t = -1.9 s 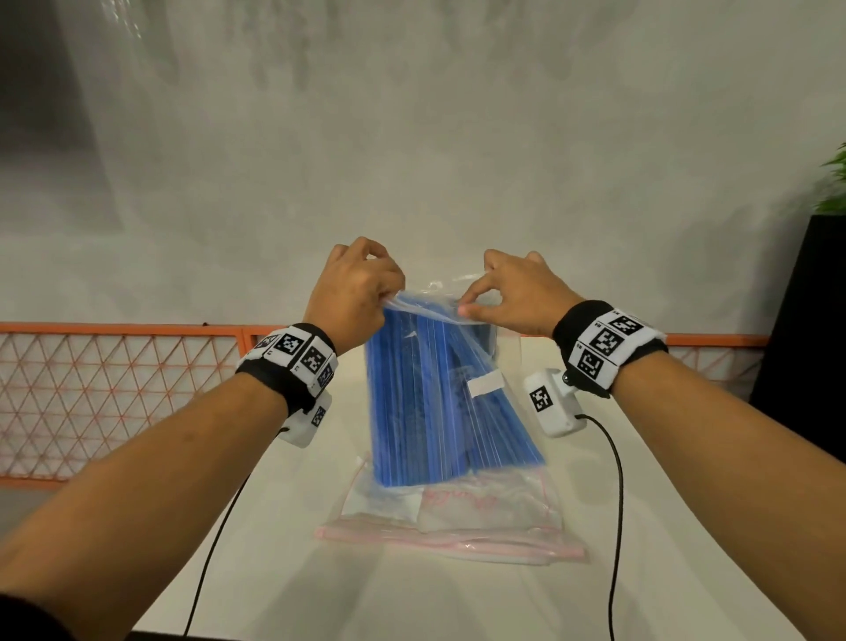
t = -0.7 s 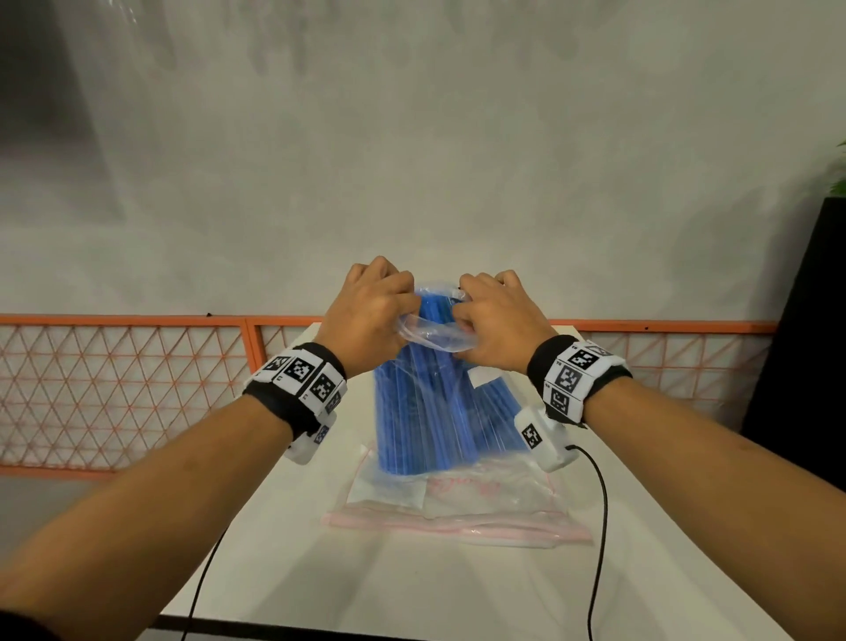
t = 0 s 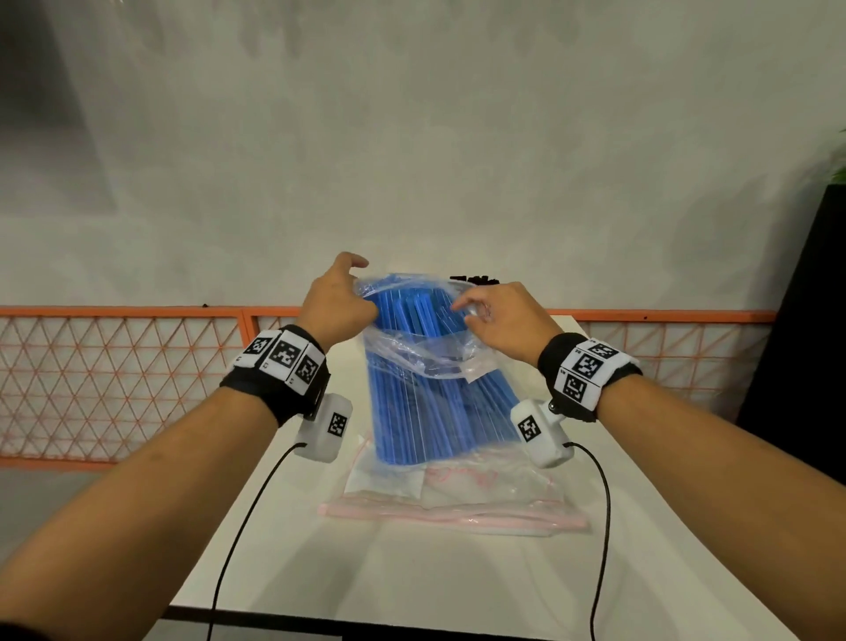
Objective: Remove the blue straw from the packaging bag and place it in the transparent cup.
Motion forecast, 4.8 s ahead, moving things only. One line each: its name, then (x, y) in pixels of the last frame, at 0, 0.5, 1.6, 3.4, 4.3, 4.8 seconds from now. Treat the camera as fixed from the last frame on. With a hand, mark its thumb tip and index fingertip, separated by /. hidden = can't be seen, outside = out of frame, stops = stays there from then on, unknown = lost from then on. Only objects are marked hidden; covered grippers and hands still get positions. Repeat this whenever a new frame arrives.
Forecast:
clear plastic bag of blue straws: (431, 379) (432, 376) (435, 385) (461, 395) (457, 391) (454, 381)
left hand: (367, 308)/(367, 265) (376, 276)/(402, 284) (401, 329)/(420, 325) (422, 364)/(426, 349) (490, 407)/(412, 295) (459, 354)/(397, 289)
right hand: (469, 318)/(454, 311) (476, 345)/(443, 270) (475, 395)/(449, 317) (464, 390)/(478, 329) (455, 342)/(462, 313) (489, 360)/(465, 314)

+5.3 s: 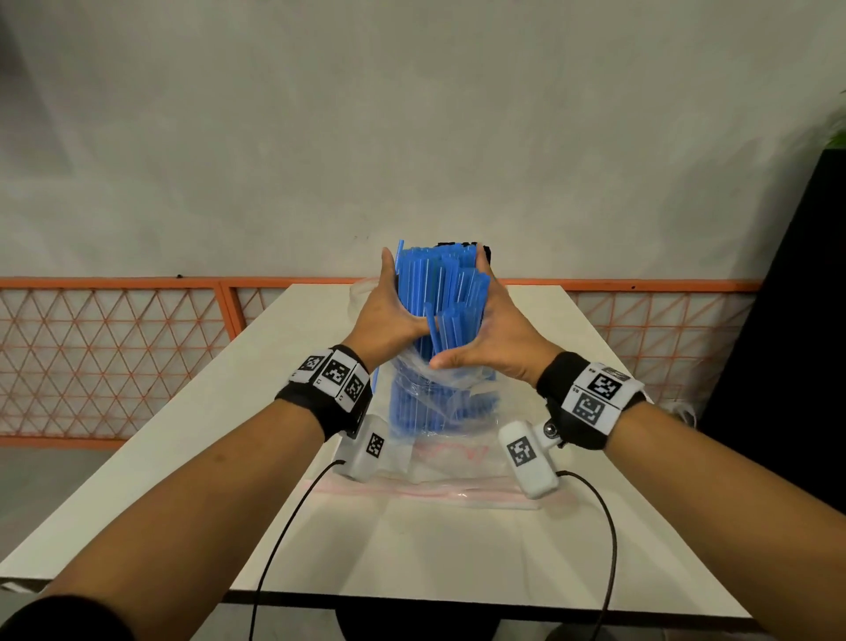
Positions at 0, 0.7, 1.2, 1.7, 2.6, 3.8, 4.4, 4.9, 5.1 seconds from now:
clear plastic bag of blue straws: (443, 354) (448, 344) (453, 351) (460, 353) stops
bunch of blue straws: hidden hidden hidden hidden hidden (424, 254) (367, 143) (341, 280) (359, 351)
left hand: (451, 321)/(386, 249) (463, 330)/(441, 277) (462, 344)/(446, 292) (463, 339)/(446, 302) (446, 307)/(434, 278) (401, 195)/(403, 199) (338, 109)/(341, 109) (340, 216)/(345, 210) (370, 284)/(371, 289)
right hand: (425, 360)/(466, 247) (443, 336)/(445, 280) (449, 350)/(445, 296) (462, 336)/(462, 299) (487, 293)/(475, 301) (497, 294)/(492, 300) stops

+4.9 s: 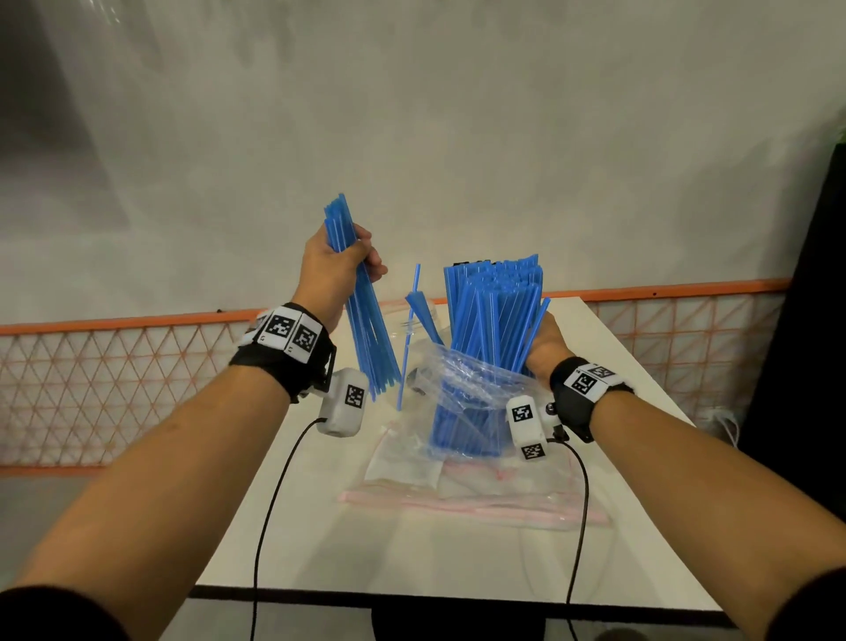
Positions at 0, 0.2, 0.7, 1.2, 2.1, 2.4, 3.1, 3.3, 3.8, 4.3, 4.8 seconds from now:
bunch of blue straws: (361, 299) (379, 360) (379, 365) (377, 311) (398, 320) stops
bunch of blue straws: hidden hidden hidden hidden hidden hidden hidden (446, 323) (445, 330) (421, 286) (376, 219)
left hand: (361, 247)/(364, 241) (391, 305)/(391, 310) (406, 323)/(394, 348) (402, 287)/(400, 308) (408, 270)/(404, 264) (386, 250)/(384, 241) (468, 299)/(467, 293) (469, 289)/(465, 295) (460, 316)/(458, 312) (425, 225)/(428, 247) (375, 148)/(372, 164)

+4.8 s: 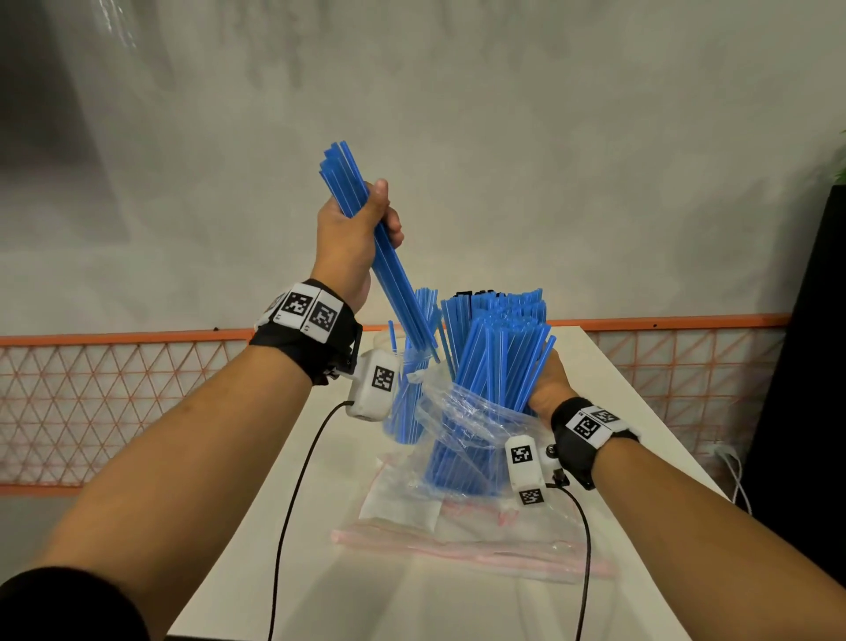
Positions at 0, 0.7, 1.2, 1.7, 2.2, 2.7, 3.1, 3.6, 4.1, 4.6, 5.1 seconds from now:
clear plastic bag of blue straws: (484, 403) (484, 403) (486, 404) (487, 405) (487, 403) (486, 405) (486, 404) (487, 406) (487, 406) (497, 407) (500, 407)
bunch of blue straws: (382, 251) (367, 367) (382, 390) (379, 360) (390, 280) (402, 348) (401, 358) hidden hidden hidden hidden
left hand: (384, 182)/(380, 197) (384, 313)/(380, 324) (402, 351)/(397, 367) (404, 346)/(396, 364) (414, 275)/(406, 286) (414, 296)/(406, 305) (400, 277)/(409, 275) (392, 271)/(404, 276) (469, 329)/(455, 315) (489, 317)/(482, 319) (483, 351)/(483, 344)

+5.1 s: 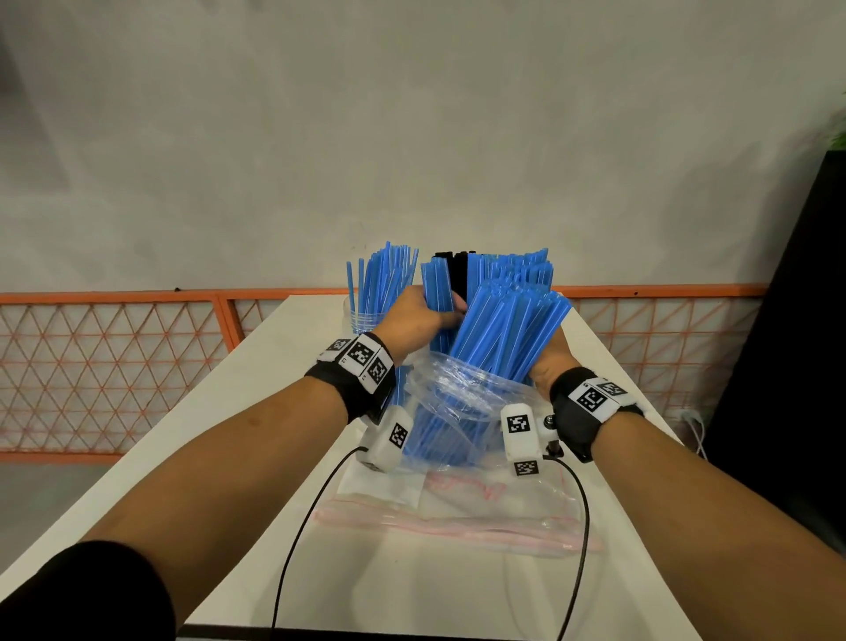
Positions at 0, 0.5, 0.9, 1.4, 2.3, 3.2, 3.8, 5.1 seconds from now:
bunch of blue straws: (440, 333) (417, 280) (375, 217) (352, 257) (369, 348) (364, 302) (375, 329) hidden
left hand: (462, 316)/(462, 309) (420, 224)/(426, 227) (368, 148)/(382, 145) (357, 207)/(368, 198) (399, 333)/(384, 345) (381, 232)/(370, 240) (376, 222)/(392, 207) (481, 296)/(474, 304)

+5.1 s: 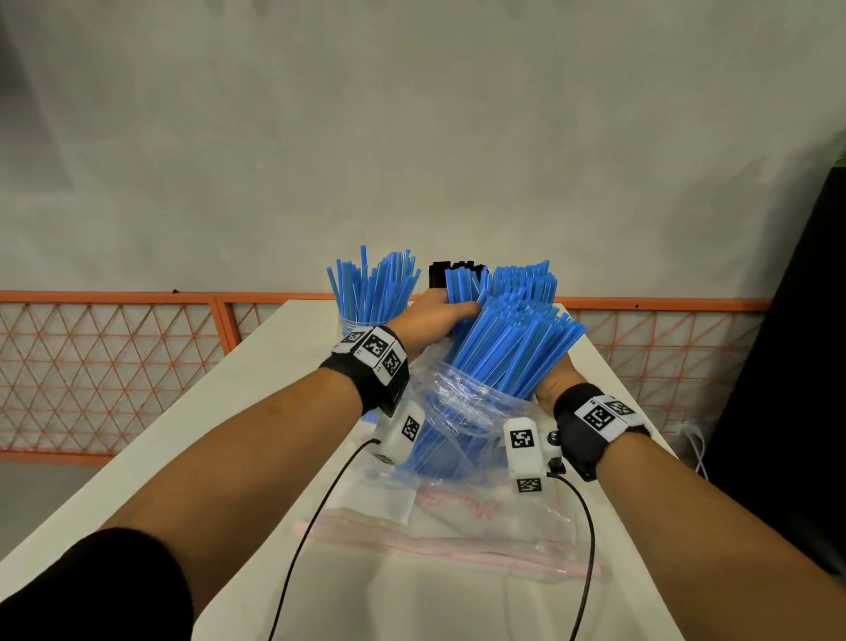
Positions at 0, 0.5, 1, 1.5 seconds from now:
bunch of blue straws: (460, 330) (454, 332) (437, 332) (427, 319)
left hand: (478, 308)/(470, 316) (484, 307)/(466, 305) (457, 305)/(453, 299) (453, 276)/(449, 292)

